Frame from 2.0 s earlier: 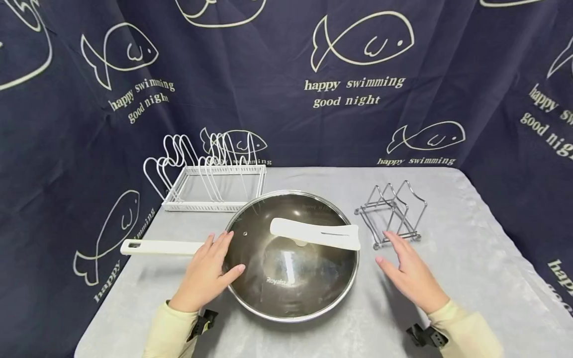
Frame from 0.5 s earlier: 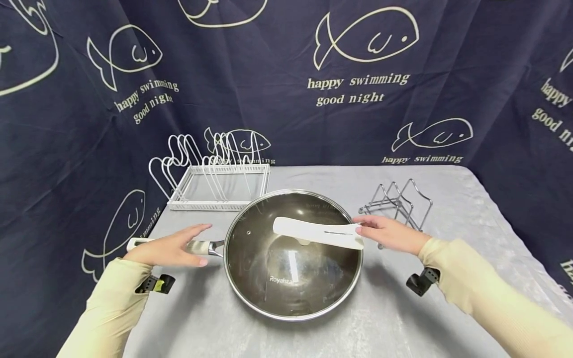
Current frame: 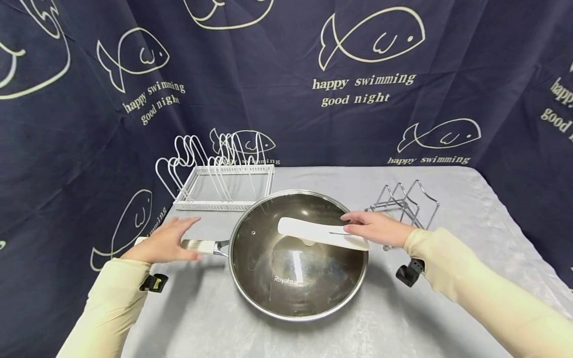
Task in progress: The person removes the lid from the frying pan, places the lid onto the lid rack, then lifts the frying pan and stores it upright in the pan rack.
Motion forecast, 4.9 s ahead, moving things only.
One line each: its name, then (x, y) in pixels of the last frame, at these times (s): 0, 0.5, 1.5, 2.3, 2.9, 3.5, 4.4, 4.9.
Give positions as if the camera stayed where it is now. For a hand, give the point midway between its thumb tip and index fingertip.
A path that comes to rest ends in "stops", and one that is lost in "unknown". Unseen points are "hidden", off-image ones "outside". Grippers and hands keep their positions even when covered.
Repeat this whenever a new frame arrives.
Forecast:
left hand: (205, 238) (204, 232) (203, 235) (204, 243) (197, 254) stops
right hand: (348, 224) (337, 220) (332, 226) (332, 234) (337, 239) (343, 240) (345, 241) (349, 241)

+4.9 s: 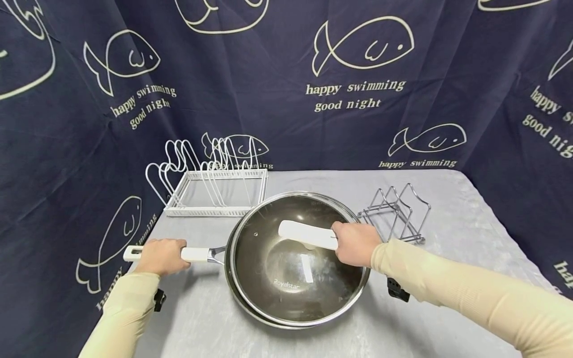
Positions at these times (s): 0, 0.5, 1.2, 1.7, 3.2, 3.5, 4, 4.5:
glass lid with white handle: (300, 259) (304, 257) (302, 246) (309, 239) (368, 208) (378, 199) (396, 186) (416, 172)
left hand: (186, 262) (189, 261) (205, 244) (218, 237) (260, 226) (268, 222) (283, 212) (300, 200)
right hand: (346, 244) (350, 244) (353, 238) (364, 234) (424, 212) (433, 206) (451, 198) (475, 190)

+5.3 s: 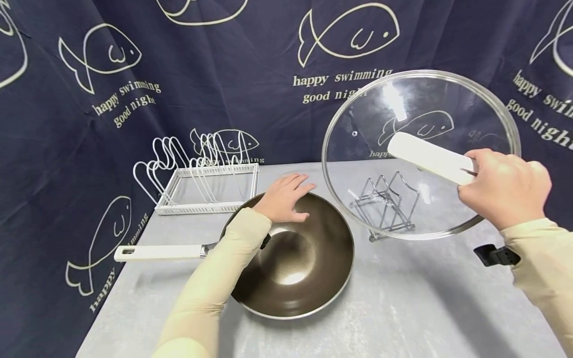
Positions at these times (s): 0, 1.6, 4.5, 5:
glass lid with white handle: (421, 155) hidden hidden (514, 154)
left hand: (316, 200) (375, 211) unknown

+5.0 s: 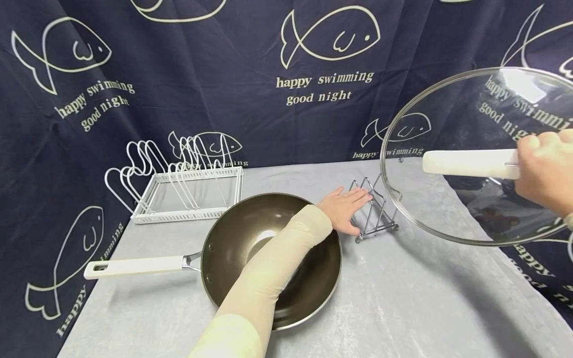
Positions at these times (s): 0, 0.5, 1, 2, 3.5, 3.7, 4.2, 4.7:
glass lid with white handle: (491, 156) (471, 170) (462, 180) (447, 181) (424, 170) (418, 169) (422, 169) (428, 170)
right hand: (542, 158) (513, 165) (496, 173) (466, 170) (432, 157) (427, 158) (435, 156) (443, 157)

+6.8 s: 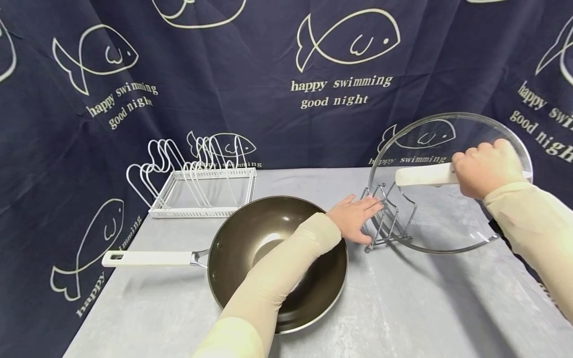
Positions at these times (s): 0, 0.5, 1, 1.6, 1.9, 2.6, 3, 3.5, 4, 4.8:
left hand: (383, 222) (384, 221) (375, 220) (348, 226) (333, 225) (274, 237) (226, 243) (186, 250) (153, 256) (150, 259)
right hand: (475, 172) (460, 180) (448, 188) (431, 198) (417, 203) (389, 231) (372, 245) (360, 248) (353, 254) (351, 261)

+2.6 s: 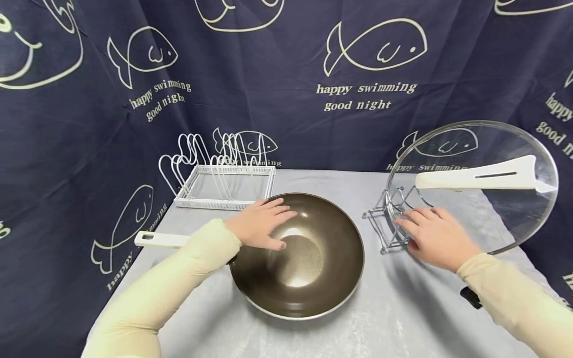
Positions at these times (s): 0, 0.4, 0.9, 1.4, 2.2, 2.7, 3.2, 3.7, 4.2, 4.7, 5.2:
dark frying pan with white handle: (297, 257) (297, 257) (297, 257) (297, 257) (296, 257) (296, 255) (299, 248) (304, 244) (303, 245) (306, 236) (306, 235)
left hand: (295, 230) (250, 232) (212, 237) (181, 240) (177, 243) (177, 244) (176, 253) (185, 248) (186, 247) (190, 257) (175, 261)
right hand: (409, 231) (390, 244) (378, 247) (371, 253) (368, 259) (367, 257) (367, 244) (370, 256) (369, 259) (372, 241) (371, 246)

